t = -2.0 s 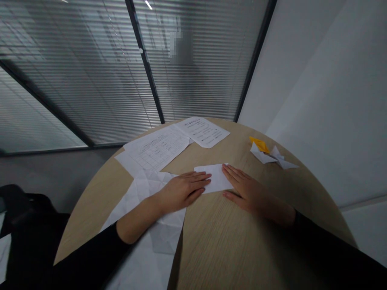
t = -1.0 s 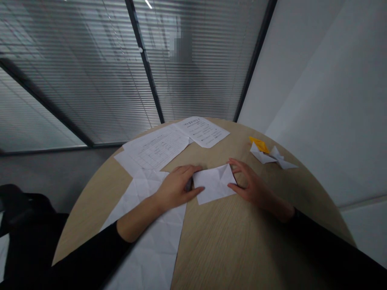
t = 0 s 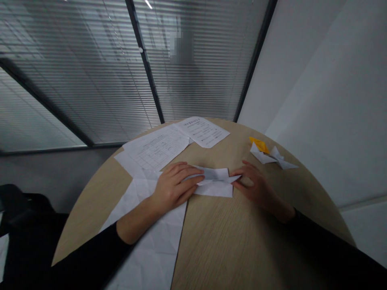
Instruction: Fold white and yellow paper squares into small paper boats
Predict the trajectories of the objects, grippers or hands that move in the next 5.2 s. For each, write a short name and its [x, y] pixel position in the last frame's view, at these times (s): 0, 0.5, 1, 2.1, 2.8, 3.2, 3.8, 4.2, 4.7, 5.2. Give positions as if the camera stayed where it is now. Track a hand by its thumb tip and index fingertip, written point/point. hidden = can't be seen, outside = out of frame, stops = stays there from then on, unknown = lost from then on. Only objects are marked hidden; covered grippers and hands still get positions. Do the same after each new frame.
white origami paper: [214, 182] [216, 189] [221, 193] [225, 189] [216, 187] [216, 188] [214, 187] [215, 185] [216, 186] [215, 192]
left hand: [195, 184]/[207, 180] [208, 218]/[217, 197] [207, 198]/[212, 178] [210, 215]/[219, 192] [208, 203]/[212, 191] [202, 187]/[200, 189] [200, 188]/[209, 187] [202, 190]/[206, 184] [201, 191]/[207, 176] [205, 194]/[207, 174]
right hand: [233, 180]/[230, 177] [243, 181]/[236, 190] [233, 186]/[226, 171] [234, 178]/[235, 162] [229, 202]/[219, 186] [233, 183]/[225, 181] [219, 207]/[209, 181] [231, 184]/[224, 167] [229, 187]/[223, 168] [229, 186]/[224, 170]

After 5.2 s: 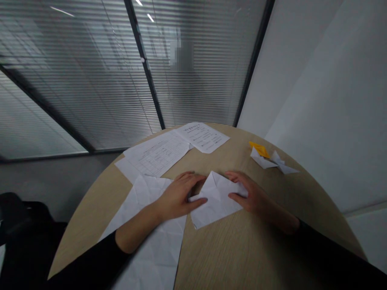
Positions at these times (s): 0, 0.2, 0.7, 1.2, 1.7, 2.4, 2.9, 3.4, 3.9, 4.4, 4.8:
white origami paper: [216, 199] [217, 199] [219, 195] [219, 196] [219, 202] [218, 204] [217, 202] [217, 209] [207, 195] [210, 188] [209, 180]
left hand: [207, 201]/[208, 180] [207, 201]/[207, 195] [198, 205]/[206, 201] [201, 195]/[204, 178] [198, 190]/[201, 191] [201, 199]/[209, 196] [194, 196]/[212, 191] [204, 203]/[203, 198] [201, 192]/[198, 193] [200, 191]/[201, 191] [199, 190]/[200, 189]
right hand: [231, 192]/[225, 176] [231, 187]/[229, 189] [230, 207]/[225, 197] [230, 193]/[226, 174] [237, 188]/[232, 191] [231, 201]/[218, 182] [229, 198]/[217, 185] [221, 203]/[216, 188] [214, 191]/[211, 191] [223, 184]/[225, 187] [222, 183]/[221, 185]

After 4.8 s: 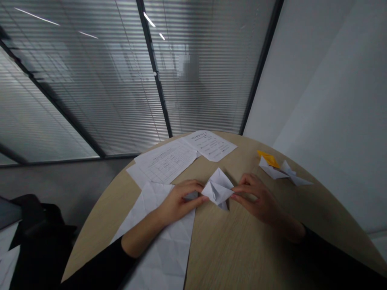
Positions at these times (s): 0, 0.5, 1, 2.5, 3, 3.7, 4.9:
white origami paper: [218, 188] [219, 190] [217, 196] [210, 213] [211, 213] [210, 210] [214, 202]
left hand: [208, 199]/[209, 198] [206, 194]/[204, 194] [202, 191]/[203, 192] [205, 199]/[206, 200] [208, 204]/[210, 208] [206, 201]/[209, 191] [208, 199]/[210, 199]
right hand: [231, 193]/[230, 195] [237, 192]/[241, 196] [235, 194]/[231, 189] [226, 213]/[208, 203] [227, 210]/[208, 198] [223, 214]/[213, 193] [229, 200]/[226, 203]

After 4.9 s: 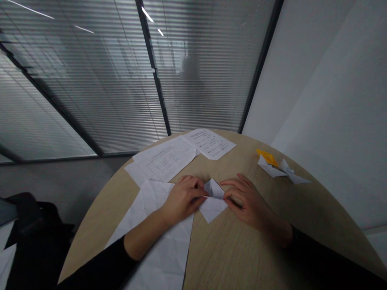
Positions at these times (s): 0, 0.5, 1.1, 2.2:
white origami paper: [213, 201] [214, 201] [218, 198] [219, 182]
left hand: [206, 197]/[209, 197] [213, 211]/[215, 204] [210, 201]/[207, 202] [201, 181]/[204, 186]
right hand: [228, 198]/[225, 201] [226, 201]/[220, 197] [227, 197]/[225, 181] [229, 193]/[229, 182]

